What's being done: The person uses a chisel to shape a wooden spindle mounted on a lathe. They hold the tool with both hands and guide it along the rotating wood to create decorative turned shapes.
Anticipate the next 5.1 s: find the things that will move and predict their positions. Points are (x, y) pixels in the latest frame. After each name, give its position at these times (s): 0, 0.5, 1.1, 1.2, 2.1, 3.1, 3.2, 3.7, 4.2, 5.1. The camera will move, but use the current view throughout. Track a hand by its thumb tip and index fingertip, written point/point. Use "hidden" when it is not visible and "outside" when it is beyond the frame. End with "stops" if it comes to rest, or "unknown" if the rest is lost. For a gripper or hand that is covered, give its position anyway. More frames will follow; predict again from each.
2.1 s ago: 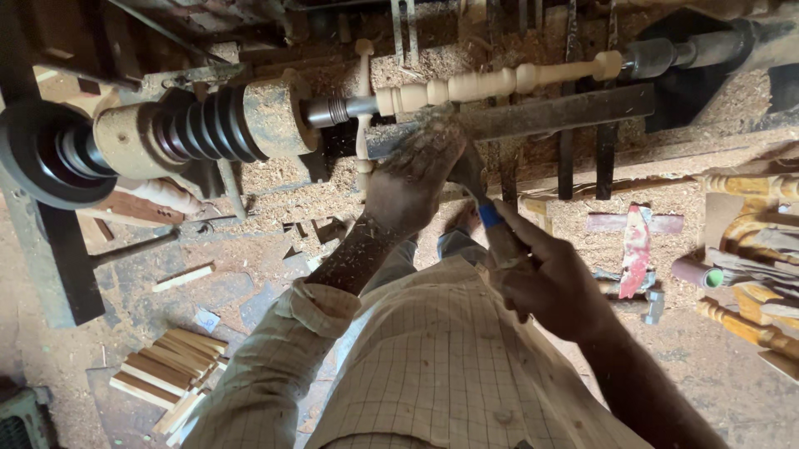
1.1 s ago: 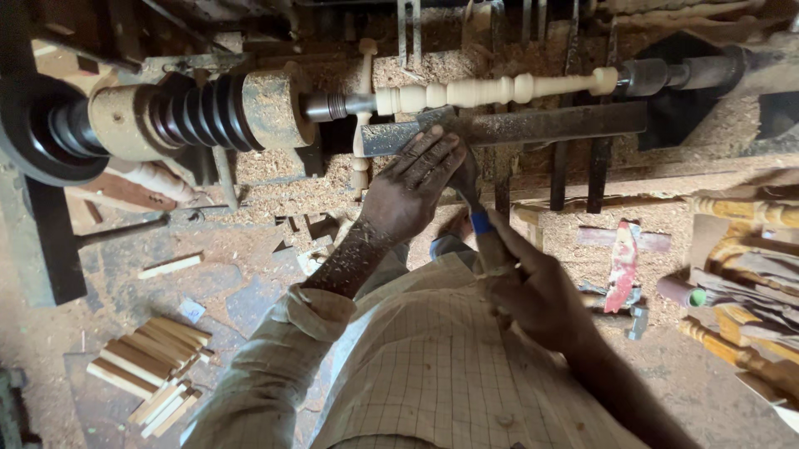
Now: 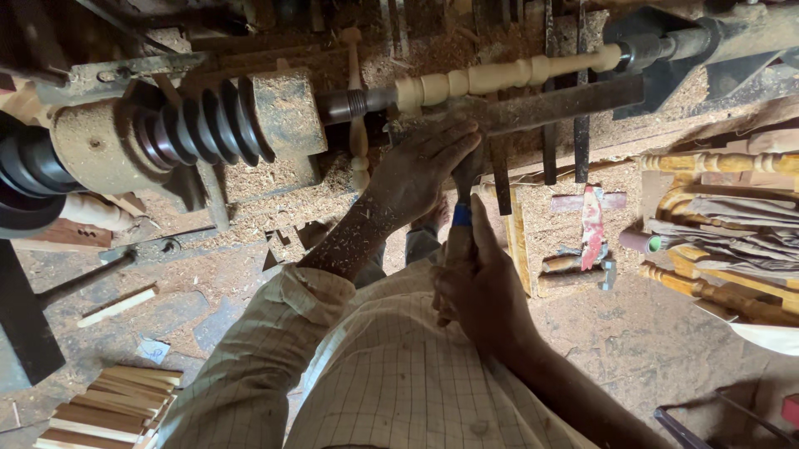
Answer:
wide chisel with blue collar: (463, 206) (440, 203) (513, 199) (508, 201) (482, 205) (487, 205) (503, 202) (516, 196) stops
left hand: (449, 159)/(475, 133) (451, 170)/(465, 139) (493, 181)/(500, 142) (491, 183)/(499, 142) (460, 167)/(489, 136) (463, 160)/(491, 135) (474, 159)/(497, 135) (484, 163)/(498, 129) (478, 151)/(499, 125) (486, 151)/(507, 124)
right hand: (435, 264)/(474, 195) (404, 274)/(457, 194) (515, 260)/(521, 180) (505, 264)/(515, 179) (466, 247)/(496, 182) (467, 256)/(495, 187) (498, 258)/(516, 187) (528, 254)/(522, 180) (525, 252)/(519, 172) (533, 251)/(526, 178)

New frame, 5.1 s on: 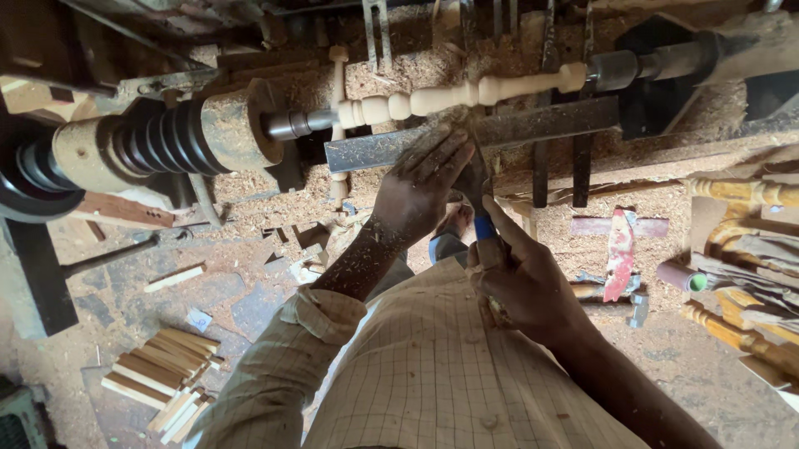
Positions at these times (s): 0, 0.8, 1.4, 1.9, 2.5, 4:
wide chisel with blue collar: (481, 218) (537, 198) (568, 167) (551, 178) (518, 204) (488, 212)
left hand: (455, 170)/(472, 144) (490, 161)/(495, 139) (517, 182)/(507, 132) (493, 164)/(492, 137) (470, 175)/(479, 146) (482, 170)/(508, 142)
right hand: (479, 279)/(489, 201) (569, 252)/(556, 188) (613, 199)/(580, 157) (591, 222)/(560, 175) (546, 267)/(529, 206) (457, 258)/(496, 199)

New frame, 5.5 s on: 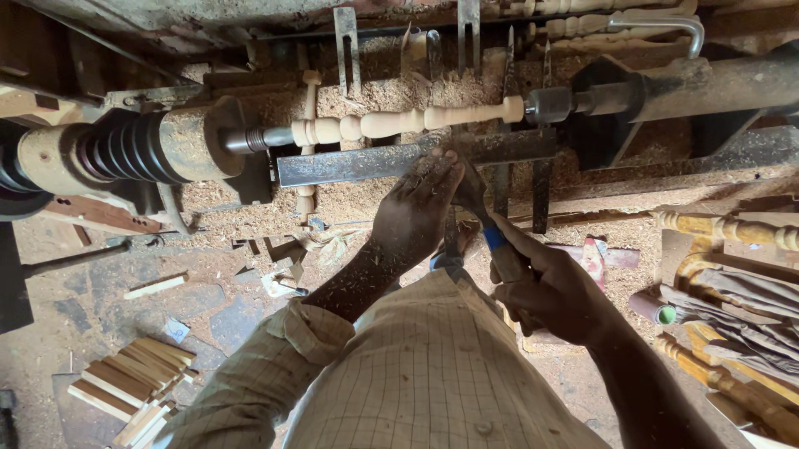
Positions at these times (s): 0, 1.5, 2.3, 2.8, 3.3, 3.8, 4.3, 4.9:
wide chisel with blue collar: (488, 226) (554, 211) (565, 160) stops
long dark steel turning gouge: (441, 135) (441, 135) (450, 179) (465, 225) (471, 321) (523, 310) (511, 300) (484, 313)
left hand: (454, 203)/(458, 166) (441, 112)/(446, 95) (381, 237)/(377, 213) (401, 264)/(406, 247) (468, 240)/(488, 208) (479, 190)/(484, 157) (464, 186)/(483, 155) (471, 177)/(495, 157)
right hand: (502, 293)/(497, 211) (539, 244)/(548, 222) (435, 218)/(435, 222) (493, 310)/(489, 318) (507, 408)/(496, 409) (574, 400)/(583, 343) (562, 423)/(573, 364) (497, 423)/(522, 373)

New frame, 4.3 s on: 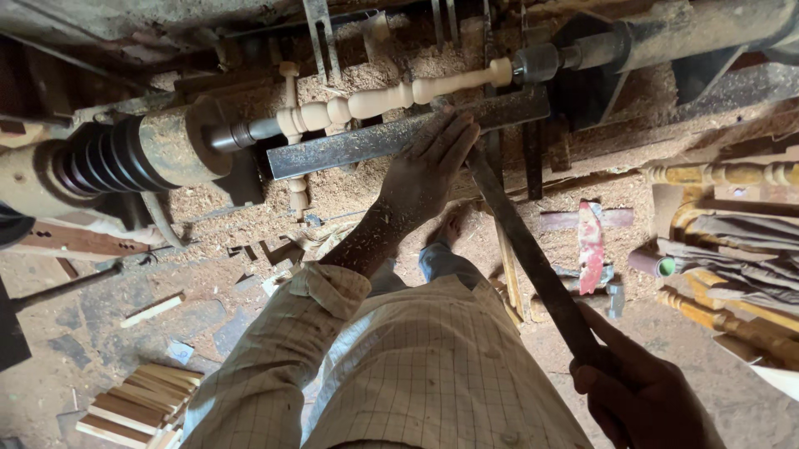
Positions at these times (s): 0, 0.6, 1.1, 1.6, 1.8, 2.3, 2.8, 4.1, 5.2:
long dark steel turning gouge: (527, 253) (501, 270) (493, 254) (514, 256) (533, 249) (564, 225) (557, 233) (482, 261) (561, 236)
left hand: (456, 159)/(472, 124) (462, 150)/(485, 125) (470, 140)/(505, 117) (482, 151)/(495, 133) (474, 146)/(492, 129) (462, 143)/(483, 122) (455, 147)/(473, 122) (467, 149)/(503, 124) (477, 144)/(489, 124)
right hand: (582, 380)/(585, 322) (519, 390)/(536, 338) (489, 371)/(516, 329) (539, 377)/(553, 326) (579, 366)/(585, 317) (640, 327)/(631, 278) (619, 340)/(617, 283) (463, 371)/(507, 332) (626, 358)/(635, 295)

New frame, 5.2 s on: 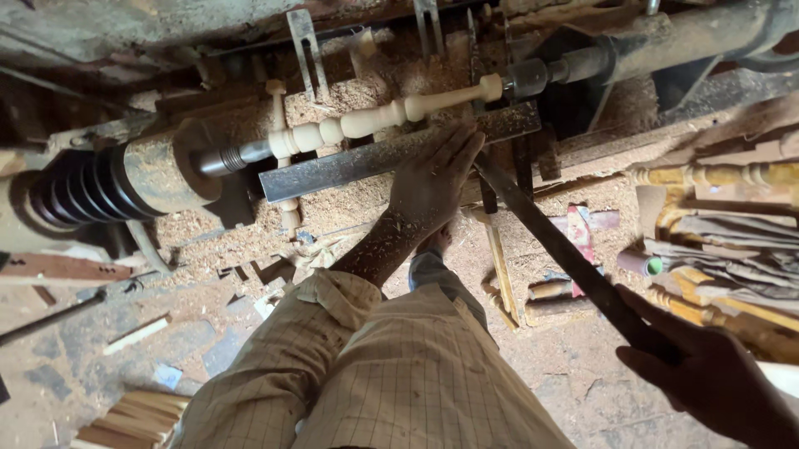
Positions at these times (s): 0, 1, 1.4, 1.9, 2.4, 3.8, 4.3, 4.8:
long dark steel turning gouge: (556, 246) (590, 178) (587, 174) (580, 176) (573, 185) (537, 245) (527, 263) (517, 271)
left hand: (468, 157)/(479, 137) (467, 142)/(460, 124) (463, 144)/(457, 121) (455, 149)/(447, 125) (447, 150)/(444, 127) (453, 155)/(468, 138) (457, 158)/(472, 138) (473, 151)/(497, 131)
right hand: (623, 361)/(628, 299) (677, 243)/(645, 189) (677, 234)/(646, 187) (667, 236)/(640, 188) (662, 248)/(642, 200) (597, 352)/(605, 299) (561, 366)/(581, 312) (523, 372)/(556, 331)

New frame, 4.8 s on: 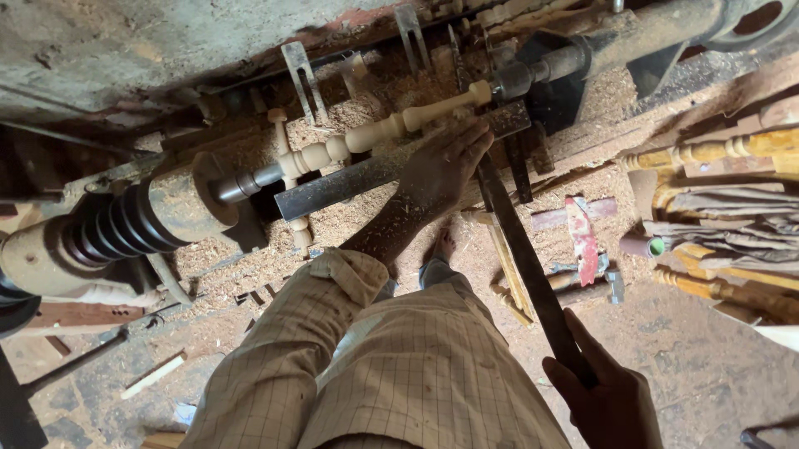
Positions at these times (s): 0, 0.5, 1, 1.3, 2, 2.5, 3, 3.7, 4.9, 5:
wide chisel with blue collar: (537, 131) (537, 131) (537, 131) (537, 131) (537, 131) hidden hidden (581, 205) (512, 194) (513, 196)
long dark steel turning gouge: (526, 259) (511, 268) (539, 252) (533, 257) (539, 273) (470, 232) (437, 169) stops
left hand: (469, 155)/(490, 132) (479, 155)/(496, 143) (467, 158)/(476, 138) (468, 161)/(485, 139) (459, 131)/(471, 115) (435, 115)/(431, 106) (445, 97)/(432, 100) (454, 241)/(442, 226) (462, 170)/(483, 145) (463, 171)/(483, 145)
right hand: (545, 360)/(571, 316) (511, 364)/(549, 320) (588, 351)/(604, 297) (566, 359)/(589, 309) (553, 397)/(583, 355) (508, 318)/(517, 282) (480, 180)/(477, 168) (574, 257)/(579, 225) (510, 246)/(517, 198) (511, 248)/(515, 200)

